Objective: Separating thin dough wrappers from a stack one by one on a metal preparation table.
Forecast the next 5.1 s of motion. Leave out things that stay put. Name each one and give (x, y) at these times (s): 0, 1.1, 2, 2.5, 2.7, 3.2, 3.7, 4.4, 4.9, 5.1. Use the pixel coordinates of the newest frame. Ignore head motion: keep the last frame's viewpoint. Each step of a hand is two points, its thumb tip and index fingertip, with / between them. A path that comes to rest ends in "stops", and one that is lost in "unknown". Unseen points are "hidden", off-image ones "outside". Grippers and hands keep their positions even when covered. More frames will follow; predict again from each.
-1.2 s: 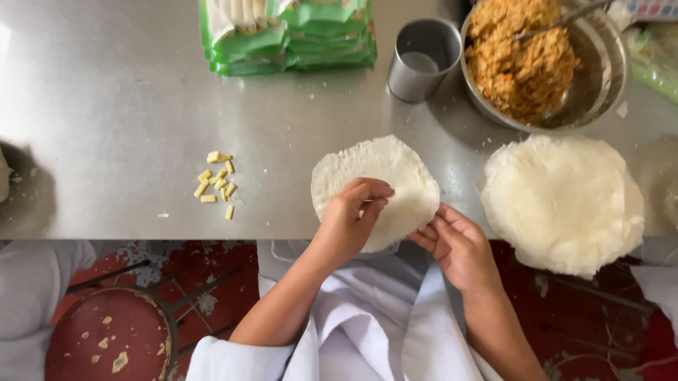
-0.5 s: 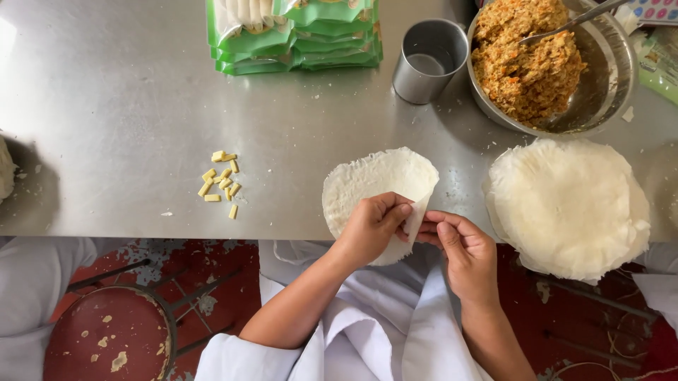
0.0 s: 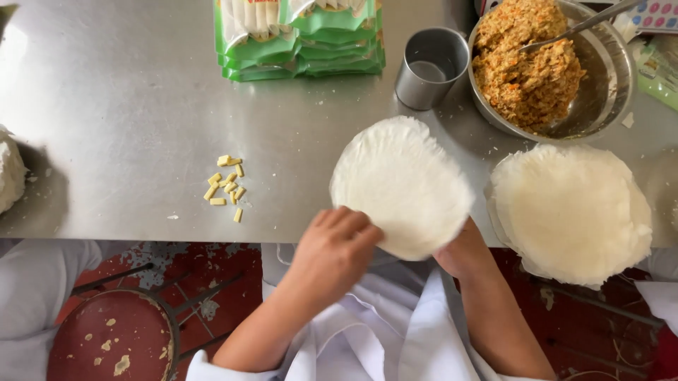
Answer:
thin round white dough wrapper: (400, 187) (379, 191) (375, 207) (358, 183) (345, 139) (371, 196) (384, 216) (411, 226) (405, 231) (405, 225)
left hand: (371, 238)/(377, 239) (419, 243)/(411, 223) (416, 222)/(402, 209) (393, 192)/(404, 180) (409, 169)/(423, 152) (400, 204)/(389, 194) (395, 210)/(384, 196) (402, 196)/(396, 195) (396, 203)/(395, 191) (396, 213)/(406, 208)
right hand: (432, 221)/(422, 192) (422, 228)/(416, 229) (430, 214)/(425, 212) (409, 188)/(408, 175) (428, 183)/(441, 154) (418, 204)/(414, 201) (421, 205)/(413, 201) (449, 210)/(446, 214) (445, 212)/(439, 211) (419, 221)/(434, 199)

